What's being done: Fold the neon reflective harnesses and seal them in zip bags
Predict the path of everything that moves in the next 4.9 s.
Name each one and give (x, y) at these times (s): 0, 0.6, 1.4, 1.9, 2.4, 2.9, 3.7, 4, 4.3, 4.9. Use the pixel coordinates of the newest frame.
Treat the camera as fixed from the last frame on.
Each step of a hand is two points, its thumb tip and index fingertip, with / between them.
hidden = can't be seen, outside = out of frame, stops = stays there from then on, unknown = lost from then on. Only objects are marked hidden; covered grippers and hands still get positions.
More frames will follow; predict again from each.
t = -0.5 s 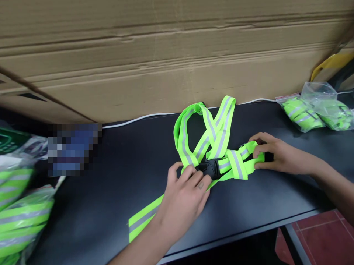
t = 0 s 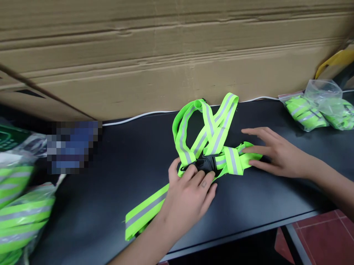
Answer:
neon green reflective harness with black buckle: (209, 152) (208, 156) (212, 155) (218, 152) (217, 152) (217, 153) (214, 152) stops
left hand: (213, 180)/(213, 175) (209, 190)/(209, 188) (209, 186)/(221, 180) (210, 191)/(226, 184) (217, 193)/(225, 184) (217, 194)/(225, 183) (202, 183)/(204, 171) (196, 183)/(199, 175) (198, 182)/(198, 175) (207, 171)/(203, 157)
right hand: (253, 161)/(245, 154) (262, 164)/(260, 168) (266, 149)/(268, 148) (271, 144)/(267, 143) (272, 154)/(270, 147) unknown

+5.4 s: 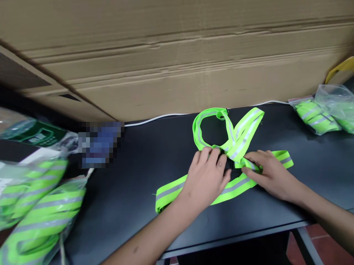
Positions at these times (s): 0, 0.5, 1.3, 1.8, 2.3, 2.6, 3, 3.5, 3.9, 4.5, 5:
neon green reflective harness with black buckle: (227, 155) (233, 154) (231, 158) (225, 156) (224, 155) (220, 156) (222, 159) (215, 157) (219, 153) (218, 160) (213, 164)
left hand: (229, 168)/(224, 158) (232, 153)/(224, 156) (201, 135)/(197, 144) (200, 128)/(198, 139) (208, 117)/(203, 131) (198, 109)/(194, 129) (203, 115)/(200, 134) (203, 140)/(191, 140) (222, 164)/(203, 142) (222, 130)/(226, 119) (196, 111)/(191, 111)
right hand: (244, 167)/(249, 171) (261, 160)/(256, 162) (301, 137)/(312, 152) (276, 167)/(283, 163) (246, 174)/(239, 159) (252, 175)/(248, 169) (241, 180)/(239, 180) (242, 166)/(242, 158) (258, 158)/(262, 157) (263, 164)/(257, 163) (260, 167)/(260, 166)

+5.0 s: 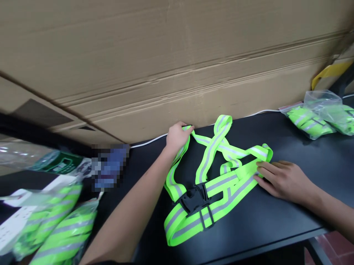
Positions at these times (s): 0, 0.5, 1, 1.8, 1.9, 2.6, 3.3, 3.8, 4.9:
neon green reflective harness with black buckle: (213, 177) (213, 177) (211, 178) (212, 173) (212, 173) (213, 173) (216, 178) (212, 178) (225, 174)
left hand: (194, 127)/(190, 128) (193, 127)/(188, 128) (193, 125)/(190, 130) (185, 125)/(187, 125) (185, 125)/(187, 125) (188, 123)/(189, 126) (192, 128)/(187, 127) (206, 192)/(205, 184) (221, 220)/(222, 204)
right hand: (258, 176)/(258, 175) (229, 118)/(235, 126) (221, 121)/(227, 119) (225, 121)/(216, 118) (224, 121)/(216, 118) (219, 117)/(225, 117) (216, 127)/(221, 116) (237, 167)/(231, 167) (225, 209)/(214, 192)

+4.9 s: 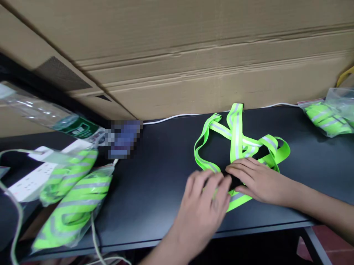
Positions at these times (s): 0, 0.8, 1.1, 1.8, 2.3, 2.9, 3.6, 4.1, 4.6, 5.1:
neon green reflective harness with black buckle: (237, 156) (236, 158) (238, 158) (232, 161) stops
left hand: (230, 196)/(232, 183) (230, 232)/(214, 200) (217, 225)/(205, 202) (235, 193)/(238, 185) (232, 190)/(232, 184) (231, 190)/(232, 188) stops
right hand: (233, 188)/(224, 171) (241, 189)/(232, 178) (244, 190)/(235, 178) (262, 165)/(258, 149) (278, 159)/(274, 152) (277, 146)/(269, 141) (269, 136)/(265, 136) (267, 131)/(260, 135) (265, 136)/(263, 139) (273, 136)/(273, 142)

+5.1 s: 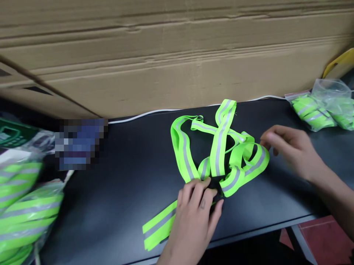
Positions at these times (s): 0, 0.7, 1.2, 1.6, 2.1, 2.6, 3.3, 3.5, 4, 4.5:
neon green reflective harness with black buckle: (216, 164) (218, 167) (216, 167) (216, 167) (216, 167) (216, 167) (216, 167) (217, 168) (222, 171) (217, 171)
left hand: (216, 199)/(217, 198) (216, 200)/(216, 197) (218, 198)/(217, 180) (217, 198)/(217, 180) (217, 198)/(217, 180) (216, 197)/(216, 180) (216, 199)/(216, 182) (217, 199)/(217, 184) (220, 214)/(222, 193) (241, 141)/(228, 116)
right hand: (260, 136)/(261, 142) (274, 153)/(270, 158) (278, 143)/(280, 153) (283, 165)/(286, 166) (270, 157)/(264, 144) (287, 179)/(269, 155) (281, 157)/(290, 168) (272, 172)/(265, 164) (267, 184)/(254, 172) (236, 163)/(241, 152)

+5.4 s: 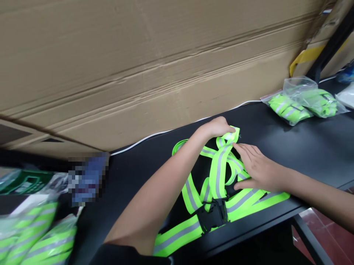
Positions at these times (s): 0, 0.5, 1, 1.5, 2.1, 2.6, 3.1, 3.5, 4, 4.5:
neon green reflective harness with black buckle: (217, 185) (215, 179) (219, 171) (220, 172) (219, 181) (219, 179) (217, 187) (215, 189) (212, 190) (215, 187)
left hand: (236, 132)/(228, 130) (208, 114)/(205, 117) (192, 108)/(191, 113) (177, 109)/(175, 110) (208, 115)/(204, 114) (215, 245)/(207, 214) (192, 239)/(194, 221) (193, 143)/(187, 137) (174, 129)/(178, 129) (188, 127)/(180, 122)
right hand: (233, 187)/(229, 146) (247, 193)/(244, 185) (258, 212)/(255, 194) (278, 235)/(263, 197) (270, 238)/(256, 188) (252, 206)/(247, 175) (241, 233)/(224, 185) (221, 224)/(213, 183) (218, 232)/(211, 191) (219, 221)/(213, 191)

